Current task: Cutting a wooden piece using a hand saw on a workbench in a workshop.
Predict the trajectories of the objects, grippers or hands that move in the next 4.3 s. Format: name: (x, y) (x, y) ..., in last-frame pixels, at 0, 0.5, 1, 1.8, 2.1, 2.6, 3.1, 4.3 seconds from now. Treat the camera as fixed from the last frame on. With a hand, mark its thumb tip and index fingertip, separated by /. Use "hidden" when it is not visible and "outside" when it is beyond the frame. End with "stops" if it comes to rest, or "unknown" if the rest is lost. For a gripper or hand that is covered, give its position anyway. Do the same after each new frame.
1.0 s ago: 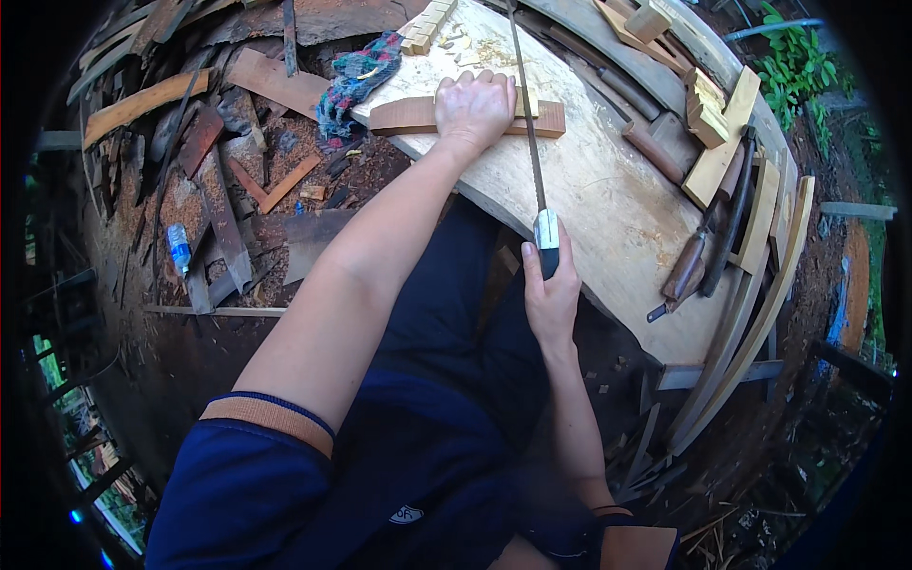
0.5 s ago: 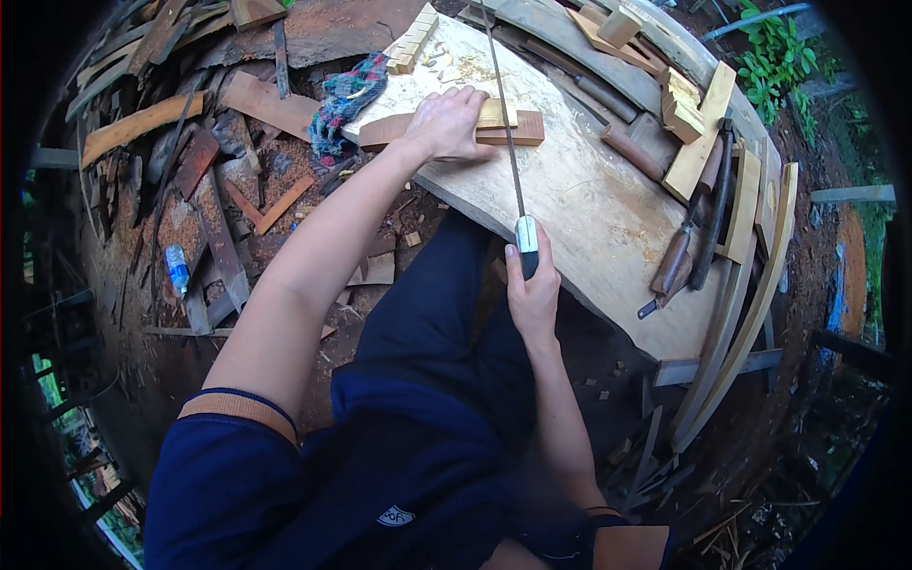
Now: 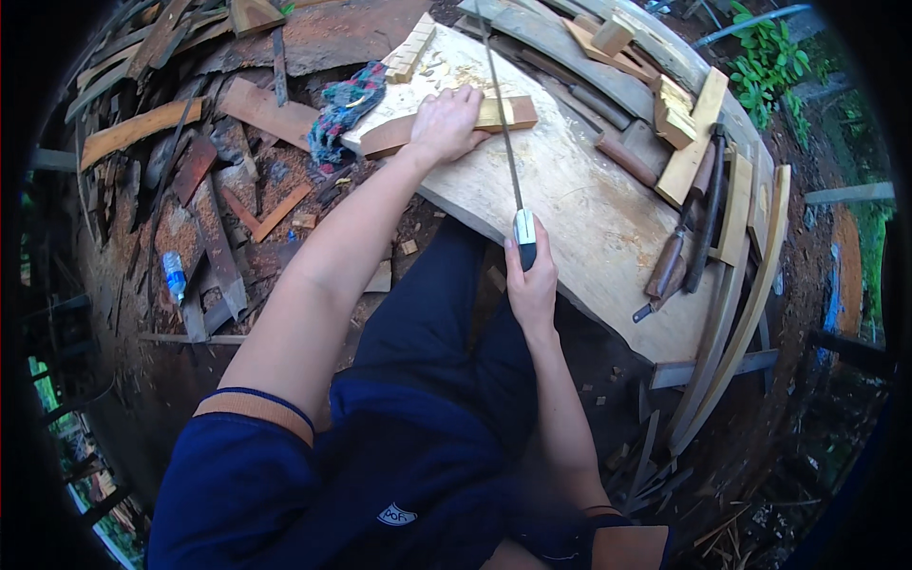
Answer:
hand saw with black and silver handle: (512, 160) (519, 163) (515, 161) (522, 163) (560, 133) (525, 180) (524, 180) (537, 197)
small pale yellow wood block: (484, 113) (487, 106) (485, 107) (486, 110) (498, 110) (492, 109) (485, 99) (484, 94)
left hand: (486, 132)/(472, 97) (493, 135)/(474, 98) (487, 133)/(472, 99) (493, 136)/(473, 100) (501, 137)/(482, 101) (496, 137)/(480, 100) (493, 128)/(472, 89) (480, 80)/(468, 98)
right hand: (511, 235)/(532, 206) (518, 240)/(540, 215) (515, 249)/(539, 220) (522, 251)/(546, 217) (543, 216)/(576, 180) (528, 294)/(551, 261) (530, 284)/(549, 253) (544, 314)/(563, 282)

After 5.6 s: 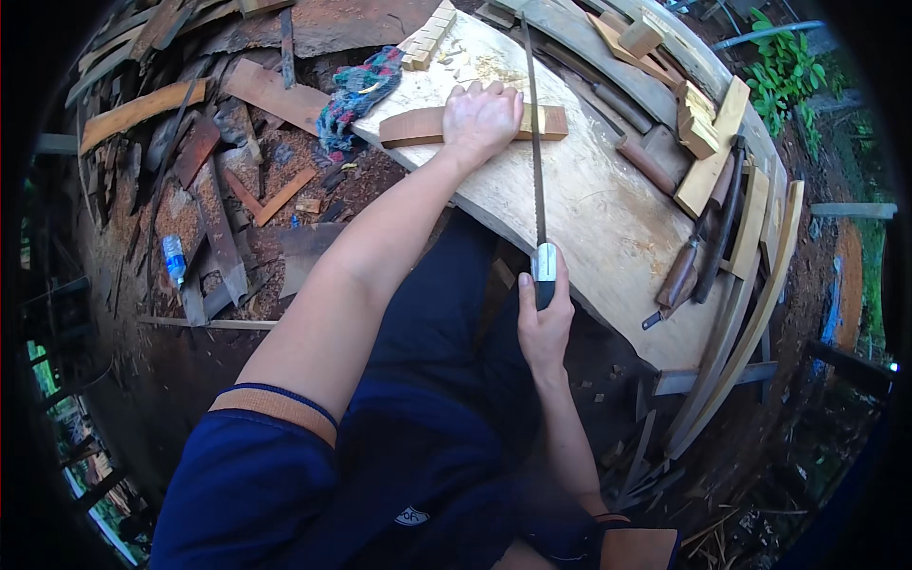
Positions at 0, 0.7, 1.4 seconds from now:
hand saw with black and silver handle: (537, 171) (542, 166) (537, 200)
small pale yellow wood block: (516, 118) (511, 106) (483, 109)
left hand: (519, 97)/(504, 102) (506, 88)/(490, 98) (482, 96)/(465, 100)
right hand: (525, 277)/(553, 243) (540, 254)/(565, 220) (538, 319)/(565, 280)

